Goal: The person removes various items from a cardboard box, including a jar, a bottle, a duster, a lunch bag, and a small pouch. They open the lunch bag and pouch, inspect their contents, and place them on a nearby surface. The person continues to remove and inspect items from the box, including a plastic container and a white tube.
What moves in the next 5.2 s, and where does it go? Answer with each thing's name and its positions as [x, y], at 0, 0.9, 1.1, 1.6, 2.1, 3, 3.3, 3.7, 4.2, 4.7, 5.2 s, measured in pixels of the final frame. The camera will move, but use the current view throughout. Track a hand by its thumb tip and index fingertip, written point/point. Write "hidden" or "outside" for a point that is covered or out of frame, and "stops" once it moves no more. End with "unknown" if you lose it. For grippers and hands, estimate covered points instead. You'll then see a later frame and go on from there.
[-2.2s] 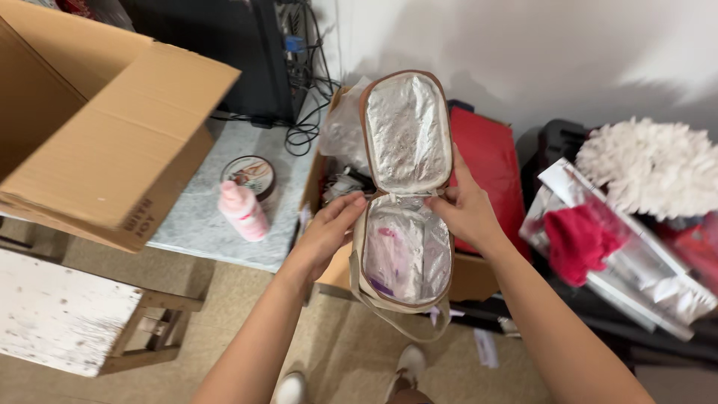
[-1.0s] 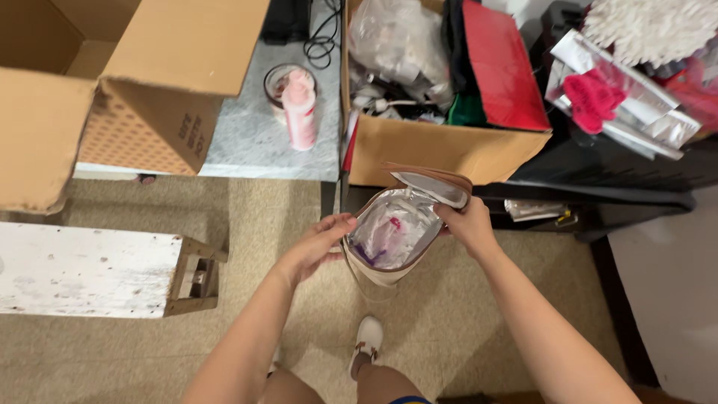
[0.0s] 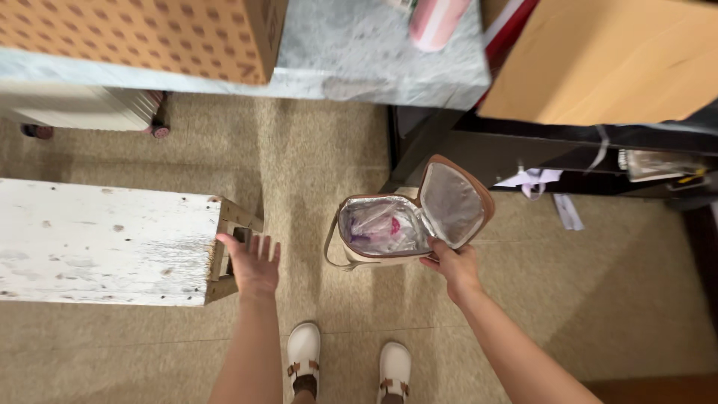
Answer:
beige foil-lined lunch bag: [386, 228] [374, 234] [401, 225] [482, 217] [392, 220] [357, 235] [343, 232] [349, 228] [339, 225] [306, 223] [306, 223]
worn white wooden bench: [79, 244] [107, 241] [141, 229] [221, 234] [212, 234] stops
left hand: [218, 235]/[240, 243] [211, 249]/[217, 240] [263, 235]/[268, 226] [394, 222]/[405, 226] [365, 241]/[337, 224] [410, 250]/[411, 224] [344, 257]/[354, 247] [353, 231]/[349, 225] [309, 192]/[317, 195] [357, 229]/[359, 213] [461, 211]/[458, 186]
right hand: [433, 239]/[430, 240] [422, 238]/[424, 232] [453, 236]/[454, 230] [528, 235]/[527, 232] [434, 225]/[432, 222] [415, 227]/[415, 217] [429, 221]/[421, 223] [421, 229]/[447, 197] [442, 205]/[441, 211] [427, 228]/[443, 204] [556, 198]/[554, 181]

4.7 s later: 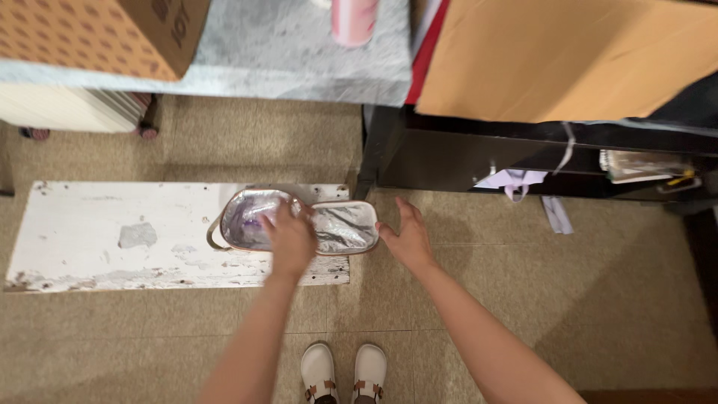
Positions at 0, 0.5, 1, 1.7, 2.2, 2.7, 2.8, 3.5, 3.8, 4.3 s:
left hand: [308, 227]/[310, 211] [394, 207]/[391, 180] [451, 129]/[445, 104] outside outside outside outside outside outside outside
right hand: [379, 225]/[398, 200] [486, 191]/[492, 173] [562, 120]/[561, 107] [557, 20]/[550, 9] outside outside outside outside outside outside

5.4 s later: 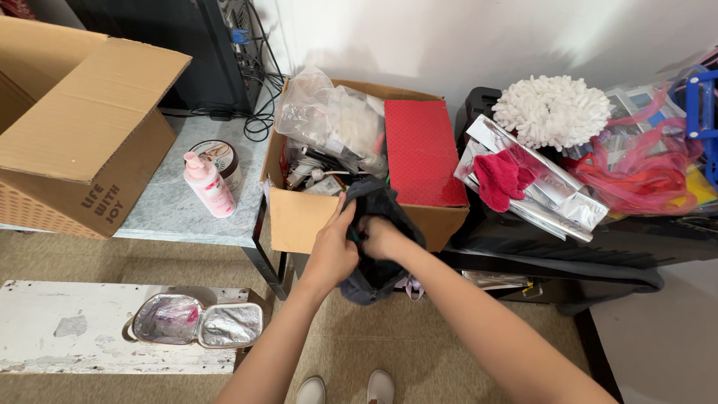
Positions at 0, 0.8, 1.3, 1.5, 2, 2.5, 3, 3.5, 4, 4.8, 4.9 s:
navy fabric pouch: [376, 238] [384, 246] [393, 251] [393, 252] [374, 258] [304, 297] [222, 326] [190, 271] [163, 202] [128, 209] [128, 209]
small black tube with white ends: hidden hidden hidden hidden [392, 237] [398, 190] [416, 126] [315, 191] [263, 215] [257, 205] hidden
left hand: [343, 244]/[353, 200] [355, 254]/[356, 211] [373, 260]/[378, 218] [376, 261]/[380, 219] [348, 264]/[343, 225] [275, 302]/[270, 264] [197, 329]/[188, 299] [153, 269]/[148, 237] [138, 214]/[137, 176] [264, 246]/[252, 226] [272, 247]/[276, 248]
right hand: [362, 244]/[360, 232] [376, 272]/[367, 246] [385, 262]/[388, 239] [382, 256]/[384, 236] [393, 244]/[386, 222] [400, 201]/[390, 182] [416, 130]/[414, 123] [318, 201]/[320, 188] [267, 223]/[269, 214] [271, 209]/[267, 203] [322, 185]/[317, 187]

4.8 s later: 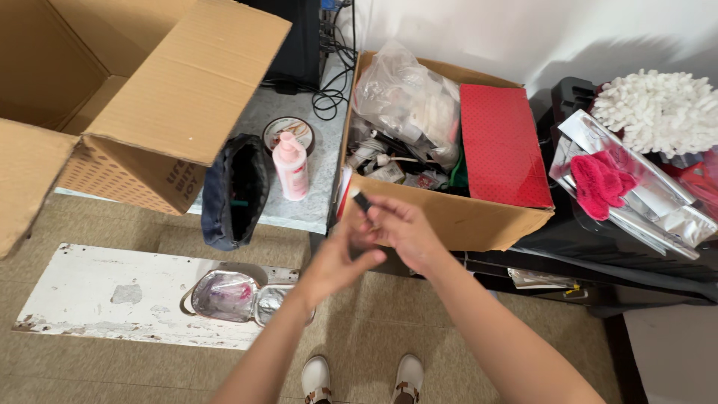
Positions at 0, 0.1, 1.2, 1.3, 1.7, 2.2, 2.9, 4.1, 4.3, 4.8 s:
small black tube with white ends: [362, 202] hidden hidden hidden [479, 213] [497, 222] [444, 192] [436, 166] [456, 193] [461, 233]
left hand: [370, 247]/[354, 223] [379, 248]/[377, 247] [409, 216]/[395, 222] [417, 241]/[413, 244] [458, 213]/[448, 202] [484, 227]/[479, 217] [432, 194]/[428, 201] [430, 178]/[423, 176] [446, 186]/[446, 194] [453, 216]/[442, 216]
right hand: [380, 209]/[370, 200] [429, 187]/[421, 187] [544, 172]/[530, 178] [534, 182]/[525, 185] [483, 227]/[482, 211] [501, 239]/[495, 223] [547, 170]/[538, 189] [476, 223]/[469, 214] [461, 217]/[452, 231] [484, 205]/[479, 224]

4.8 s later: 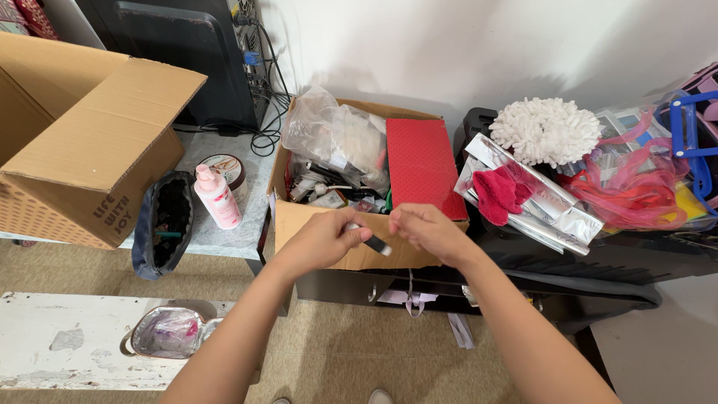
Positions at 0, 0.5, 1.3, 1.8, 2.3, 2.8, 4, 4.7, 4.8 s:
small black tube with white ends: [375, 242] [361, 216] [380, 239] [399, 234] [399, 234] [365, 227] [286, 238] [278, 217] [281, 222]
left hand: [363, 226]/[358, 228] [357, 197]/[347, 219] [377, 215]/[362, 232] [387, 211]/[375, 232] [386, 215]/[378, 241] [351, 207]/[352, 234] [286, 221]/[279, 246] [274, 205]/[275, 234] [280, 209]/[282, 238]
right hand: [392, 214]/[392, 233] [383, 240]/[382, 248] [417, 210]/[415, 222] [433, 208]/[427, 216] [423, 253]/[419, 260] [395, 294]/[394, 302] [314, 206]/[310, 216] [296, 292]/[296, 296] [310, 265]/[307, 268]

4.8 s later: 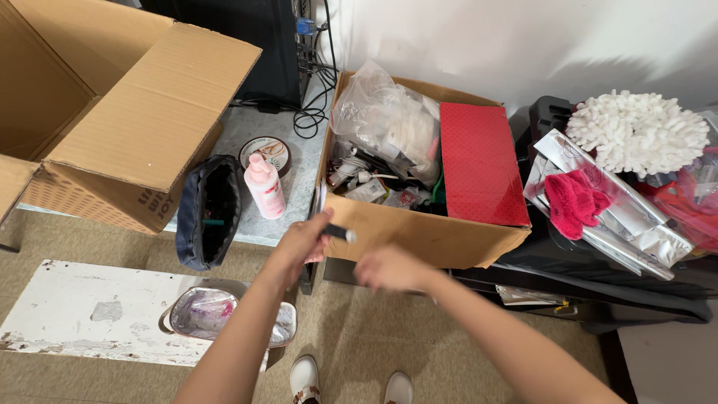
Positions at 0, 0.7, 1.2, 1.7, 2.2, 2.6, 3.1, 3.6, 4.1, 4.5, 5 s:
navy fabric pouch: [209, 212] [209, 212] [209, 212] [216, 196] [243, 247] [291, 274] [392, 237] [438, 247] [442, 273] [432, 282] [414, 292]
small black tube with white ends: [338, 232] [345, 238] [302, 209] [289, 201] stops
small teal stick: [213, 222] [213, 222] [213, 222] [213, 222] [213, 222] [213, 222] [311, 238] [419, 256] [515, 294] [492, 350] [492, 350]
left hand: [331, 213]/[330, 243] [335, 216]/[327, 246] [275, 245]/[272, 243] [220, 231]/[220, 210] [214, 287]/[224, 245] [243, 315]/[248, 267] [341, 281]/[363, 235] [397, 272]/[415, 233] [403, 287]/[419, 252] [390, 292]/[410, 259] [358, 282]/[380, 260]
right hand: [362, 276]/[357, 277] [367, 227]/[356, 225] [303, 220]/[313, 212] [301, 224]/[297, 209] [289, 300]/[257, 276] [355, 332]/[335, 327] [378, 275]/[370, 259] [447, 270]/[434, 253] [518, 306]/[509, 292] [508, 313]/[515, 293] [430, 389]/[414, 357]

